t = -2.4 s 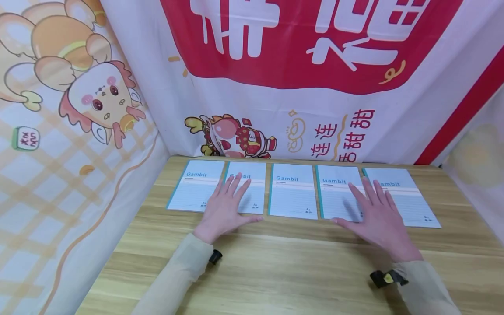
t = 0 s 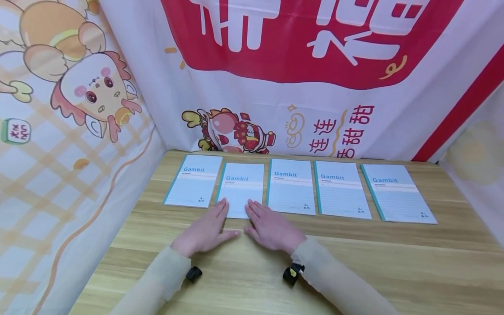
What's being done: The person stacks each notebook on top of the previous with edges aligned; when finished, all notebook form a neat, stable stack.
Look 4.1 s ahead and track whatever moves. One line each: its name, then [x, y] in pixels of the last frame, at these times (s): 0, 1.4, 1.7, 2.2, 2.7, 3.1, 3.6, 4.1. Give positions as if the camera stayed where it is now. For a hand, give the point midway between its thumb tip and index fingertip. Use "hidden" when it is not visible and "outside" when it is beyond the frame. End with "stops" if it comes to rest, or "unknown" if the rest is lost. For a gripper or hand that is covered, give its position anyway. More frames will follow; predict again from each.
light blue Gambit notebook: [240, 190] [240, 203] [240, 203] [239, 203] [239, 203] [239, 204] [239, 203] [241, 193]
left hand: [230, 217] [207, 210] [206, 212] [209, 212] [210, 211] [210, 210] [210, 211] [210, 202]
right hand: [241, 217] [254, 217] [255, 220] [257, 220] stops

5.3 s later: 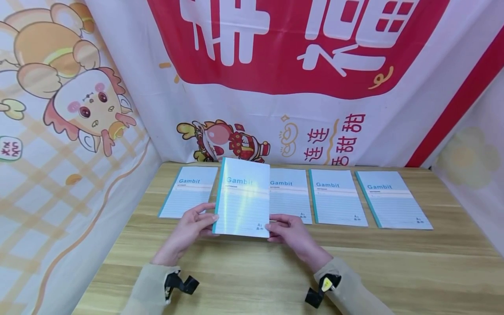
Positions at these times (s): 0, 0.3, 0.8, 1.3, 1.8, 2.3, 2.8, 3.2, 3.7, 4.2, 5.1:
light blue Gambit notebook: [243, 197] [245, 197] [251, 198] [258, 195] [268, 191] [276, 186] [284, 180] [287, 180] [288, 184] [287, 188] [286, 192]
left hand: [214, 210] [216, 212] [222, 214] [230, 213] [239, 206] [246, 200] [254, 193] [258, 193] [261, 197] [261, 200] [260, 204]
right hand: [263, 221] [266, 220] [272, 219] [279, 218] [288, 211] [296, 205] [304, 198] [308, 197] [308, 200] [307, 203] [305, 206]

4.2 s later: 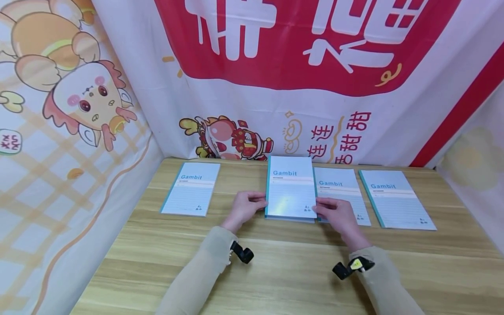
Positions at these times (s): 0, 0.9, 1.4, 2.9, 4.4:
left hand: [264, 198] [263, 201] [263, 202] [263, 203] [240, 191]
right hand: [310, 201] [308, 204] [309, 204] [307, 207] [308, 189]

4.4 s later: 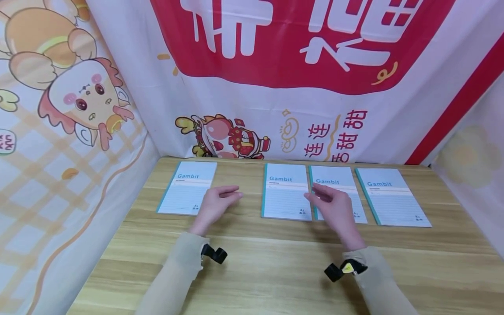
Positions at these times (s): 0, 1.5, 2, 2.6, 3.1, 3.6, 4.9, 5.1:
light blue Gambit notebook: [187, 186] [187, 186] [187, 186] [188, 186] [190, 188] [191, 192] [199, 191] [199, 191]
left hand: [237, 189] [160, 200] [158, 196] [159, 195] [162, 197] [166, 201] [174, 199] [174, 199]
right hand: [305, 188] [240, 218] [215, 212] [202, 203] [206, 202] [209, 202] [215, 198] [216, 198]

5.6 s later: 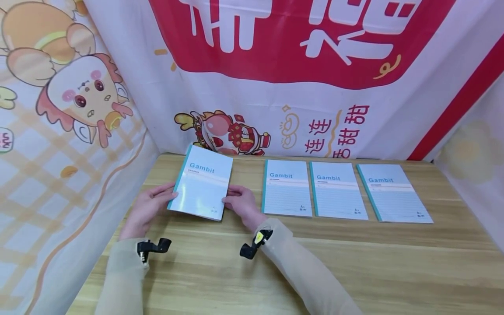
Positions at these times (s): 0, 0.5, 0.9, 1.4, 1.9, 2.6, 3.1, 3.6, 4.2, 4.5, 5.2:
light blue Gambit notebook: [202, 182] [205, 177] [211, 171] [222, 166] [238, 167] [266, 179] [281, 186] [289, 190] [288, 186] stops
left hand: [173, 188] [177, 182] [181, 178] [192, 175] [209, 178] [236, 188] [252, 196] [261, 196] stops
right hand: [221, 193] [224, 190] [231, 183] [243, 177] [259, 177] [286, 182] [301, 189] [309, 192] [307, 186] stops

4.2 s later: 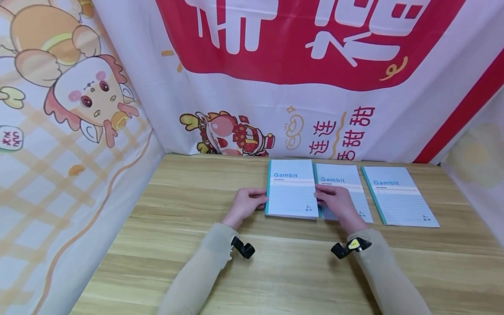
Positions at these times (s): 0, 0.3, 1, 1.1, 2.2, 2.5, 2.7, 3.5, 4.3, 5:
left hand: [264, 195] [264, 194] [264, 194] [264, 194] [264, 195] [264, 195] [264, 195] [264, 195] [267, 204] [267, 205]
right hand: [311, 187] [310, 187] [308, 189] [308, 189] [308, 190] [308, 191] [308, 192] [308, 193] [305, 204] [306, 205]

